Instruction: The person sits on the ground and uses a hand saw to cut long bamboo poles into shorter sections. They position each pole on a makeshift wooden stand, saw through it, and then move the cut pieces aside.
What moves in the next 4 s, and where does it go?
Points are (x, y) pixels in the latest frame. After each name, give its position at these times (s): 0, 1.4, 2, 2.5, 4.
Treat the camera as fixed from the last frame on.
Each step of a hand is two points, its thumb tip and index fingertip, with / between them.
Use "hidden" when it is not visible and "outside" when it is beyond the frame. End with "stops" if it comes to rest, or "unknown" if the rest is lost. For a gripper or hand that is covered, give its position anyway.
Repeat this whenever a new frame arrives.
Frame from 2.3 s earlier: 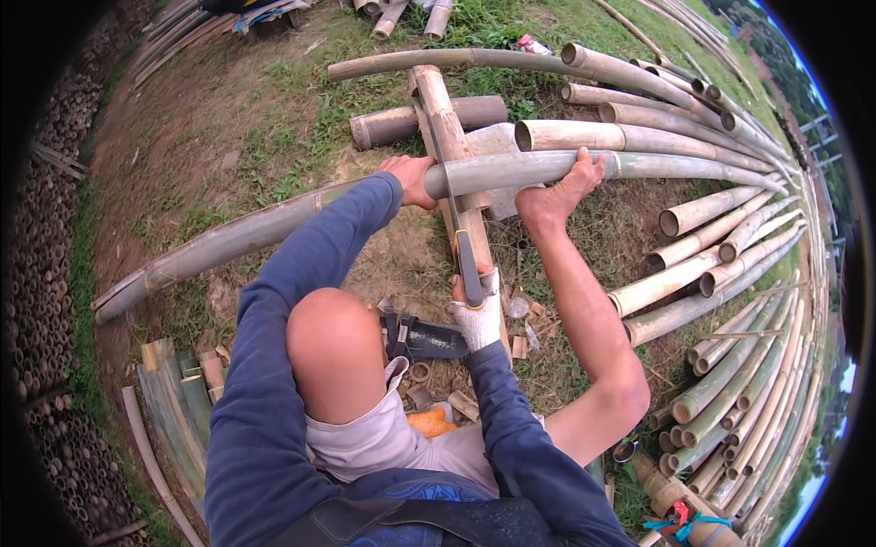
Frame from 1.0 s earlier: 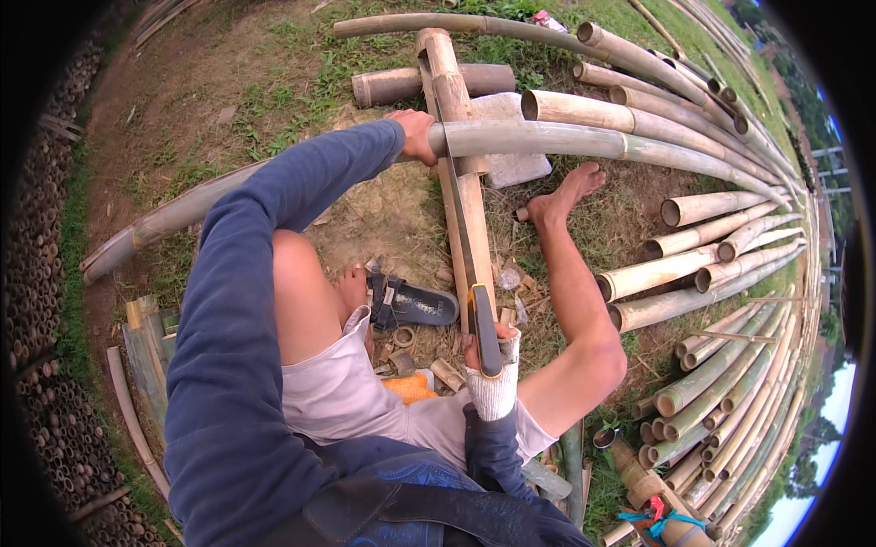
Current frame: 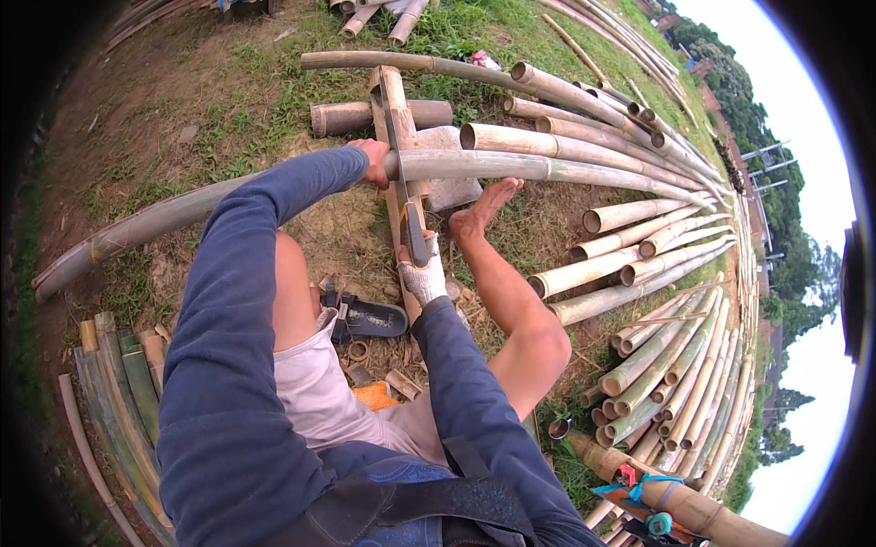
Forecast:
hand saw with yellow and black handle: (408, 198) (407, 189) (405, 202) (407, 199) (435, 242)
grey-green bamboo section: (192, 208) (188, 209) (183, 208) (198, 193) (240, 187)
left hand: (381, 188)/(379, 159) (382, 191)/(380, 163) (381, 190)/(383, 161) (381, 184)/(382, 152) (407, 185)/(398, 154)
right hand: (401, 247)/(412, 232) (402, 234)/(416, 221) (401, 259)/(414, 250) (404, 256)/(421, 249) (437, 304)/(446, 293)

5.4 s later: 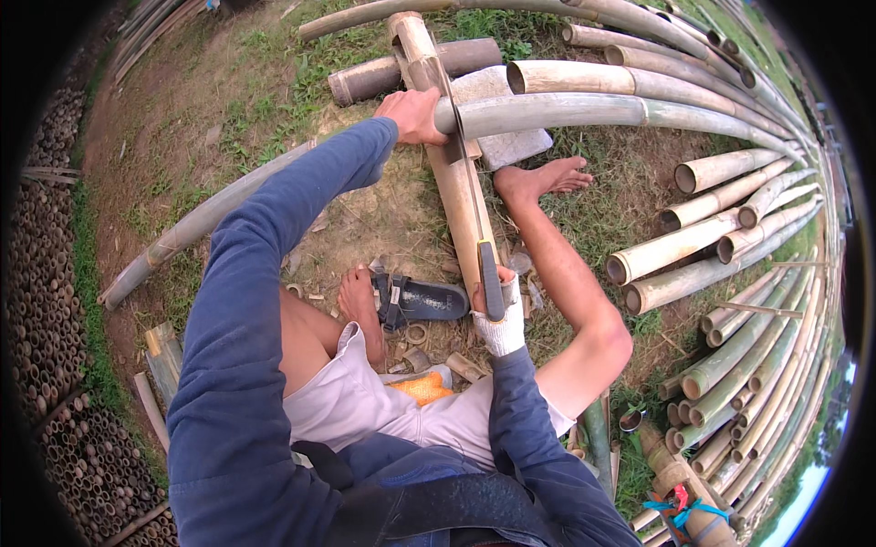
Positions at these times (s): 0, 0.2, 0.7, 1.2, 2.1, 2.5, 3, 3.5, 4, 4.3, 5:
hand saw with yellow and black handle: (476, 219) (467, 171) (403, 227) stops
grey-green bamboo section: (239, 194) (231, 202) (157, 306) (170, 316) (178, 344) (185, 471) outside (232, 494) (180, 484) stops
long grey-green bamboo pole: (643, 111) (645, 112) (626, 112) (626, 112) (626, 112) (626, 112) (626, 112) (626, 112) (626, 112) (626, 112) (651, 114)
left hand: (444, 141)/(433, 99) (444, 149)/(436, 104) (450, 240)/(450, 158) (468, 279)/(482, 192) (172, 267)/(190, 249) (180, 425)/(189, 403) (265, 533)/(272, 517) (247, 482)/(246, 490) (229, 357)/(215, 351) (300, 257)/(287, 231) (476, 147)/(479, 92)
right hand: (478, 283)/(488, 265) (471, 257)/(482, 240) (413, 287)/(419, 262) (510, 258)/(457, 225) (544, 169)/(508, 170) (288, 79)/(316, 70) (144, 341)/(148, 324) (182, 365)/(173, 357) (561, 113)/(533, 61) (627, 289)/(621, 254) (497, 282)/(493, 265)

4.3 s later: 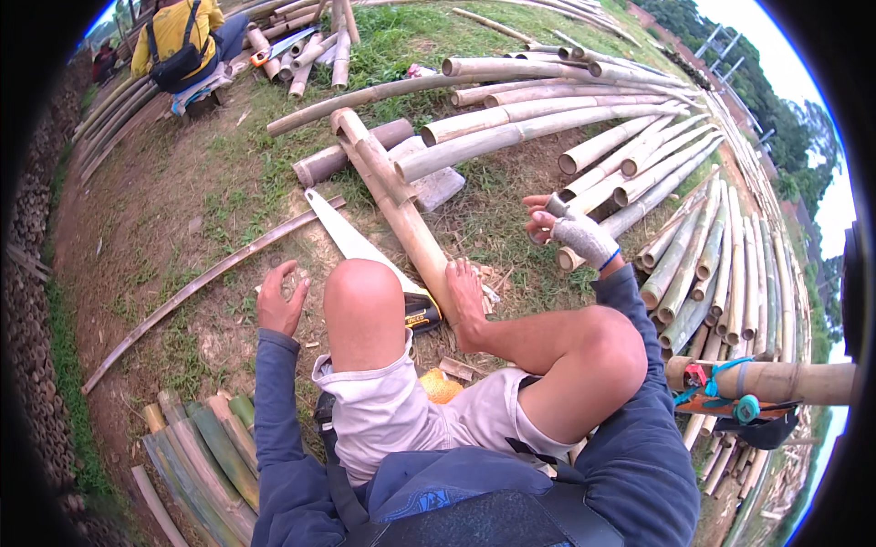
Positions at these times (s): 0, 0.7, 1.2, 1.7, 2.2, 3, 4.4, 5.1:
long grey-green bamboo pole: (527, 130) (537, 114) (511, 130) (460, 160) (439, 199) (466, 140) (413, 182) (387, 190)
short split bamboo piece: (385, 170) (385, 170) (385, 170) (385, 170) (385, 170) (385, 170) (385, 170) (471, 193)
left hand: (306, 282)/(294, 263) (412, 194)/(405, 156) (297, 284)/(302, 261) (203, 384)/(182, 349) (389, 284)/(378, 243) (255, 339)/(254, 294) (308, 295)/(301, 263) (243, 307)/(236, 275)
right hand: (537, 216)/(527, 205) (456, 274)/(449, 268) (498, 180)/(481, 189) (435, 200)/(469, 200) (454, 220)/(471, 222) (510, 146)/(496, 157) (467, 202)/(470, 207) (456, 210)/(479, 205)

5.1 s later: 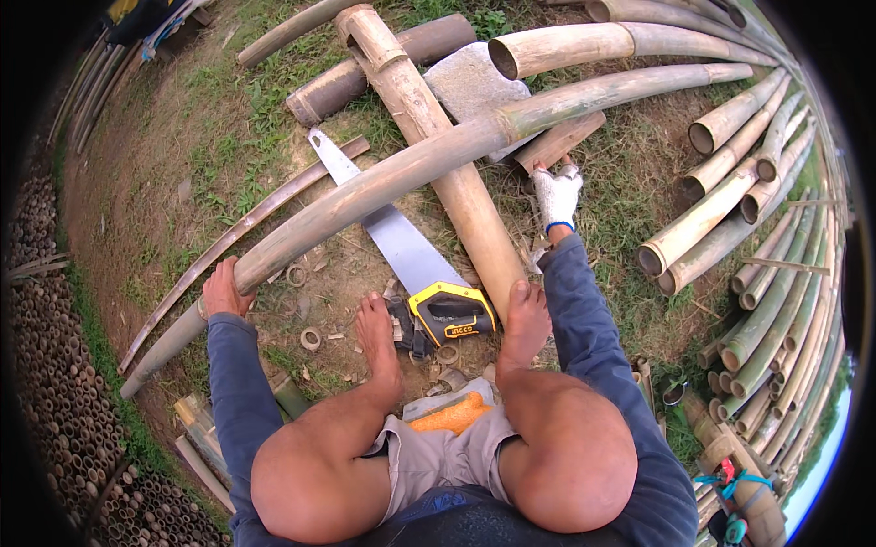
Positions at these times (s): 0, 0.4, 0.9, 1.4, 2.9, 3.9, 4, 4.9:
long grey-green bamboo pole: (424, 161) (420, 166) (436, 167) (437, 172) (421, 156) (379, 170) stops
long thin split bamboo strip: (226, 241) (226, 241) (226, 241) (226, 241) (226, 241) (226, 241) (226, 241) (186, 184)
short split bamboo piece: (561, 141) (557, 139) (560, 144) (496, 199) (425, 128) (360, 144) stops
left hand: (251, 293)/(235, 259) (296, 272)/(270, 217) (378, 222)/(372, 174) (359, 239)/(345, 187) (346, 233)/(332, 175) (265, 196)/(252, 177) (262, 202)/(249, 179) (175, 201)/(163, 189)
right hand: (535, 162)/(569, 156) (524, 154)/(547, 161) (528, 157)/(529, 156) (505, 245)/(528, 214) (448, 197)/(484, 149) (454, 123)/(452, 102) stops

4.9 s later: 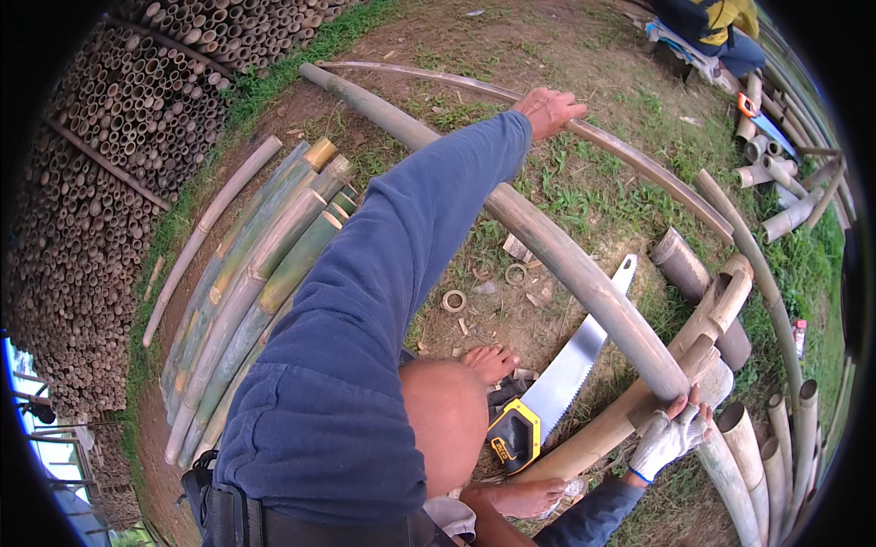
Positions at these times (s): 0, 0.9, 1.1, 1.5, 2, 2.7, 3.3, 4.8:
long grey-green bamboo pole: (637, 339) (632, 336) (632, 335) (635, 336) (635, 336) (635, 339) (637, 339) (659, 367)
long thin split bamboo strip: (561, 118) (536, 150) (530, 149) (500, 146) (490, 144) (493, 147) (488, 154) (487, 170)
left hand: (567, 126)/(579, 111) (542, 180)/(555, 163) (524, 178)/(536, 164) (496, 170)/(504, 158) (486, 166)/(491, 154) (489, 171)/(496, 159) (477, 173)/(483, 159) (456, 174)/(493, 161)
right hand: (685, 398)/(698, 389) (685, 398)/(698, 389) (685, 398)/(698, 389) (685, 399)/(699, 389) (685, 398)/(698, 388) (684, 399)/(699, 388) (685, 399)/(699, 387) (679, 420)/(710, 408)

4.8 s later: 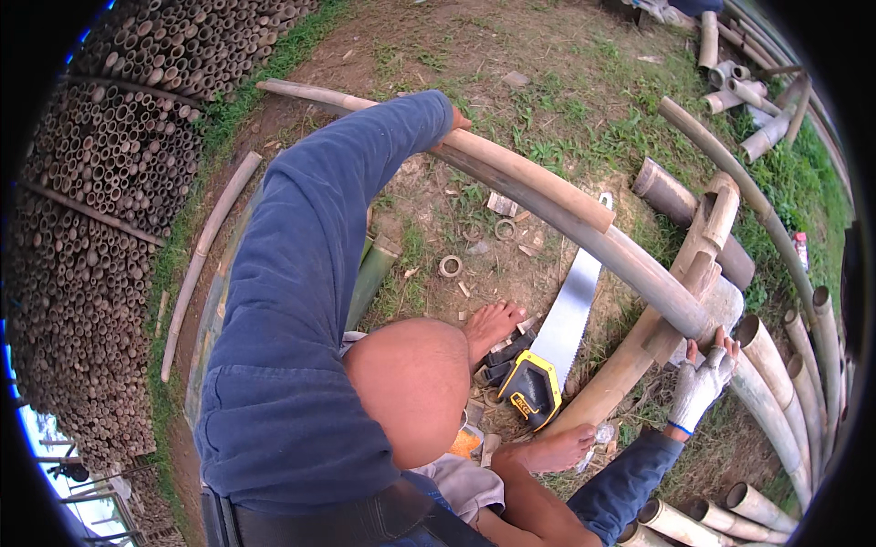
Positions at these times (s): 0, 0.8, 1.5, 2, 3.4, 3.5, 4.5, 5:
hand saw with yellow and black handle: (563, 325) (563, 325) (563, 325) (563, 325) (563, 325) (563, 325) (562, 323) (571, 353)
long thin split bamboo strip: (458, 138) (453, 133) (448, 132) (439, 130) (399, 191) stops
left hand: (429, 146)/(462, 129) (514, 211)/(537, 168) (527, 178)/(521, 155) (533, 181)/(523, 157) (624, 288)/(662, 263) (621, 285)/(658, 259) (597, 268)/(619, 224) (597, 264)/(618, 221)
right hand: (696, 344)/(724, 327) (699, 341)/(725, 323) (680, 330)/(711, 317) (680, 331)/(712, 319) (687, 337)/(720, 321) (688, 337)/(721, 322) (506, 416)/(521, 385) (519, 424)/(553, 407)

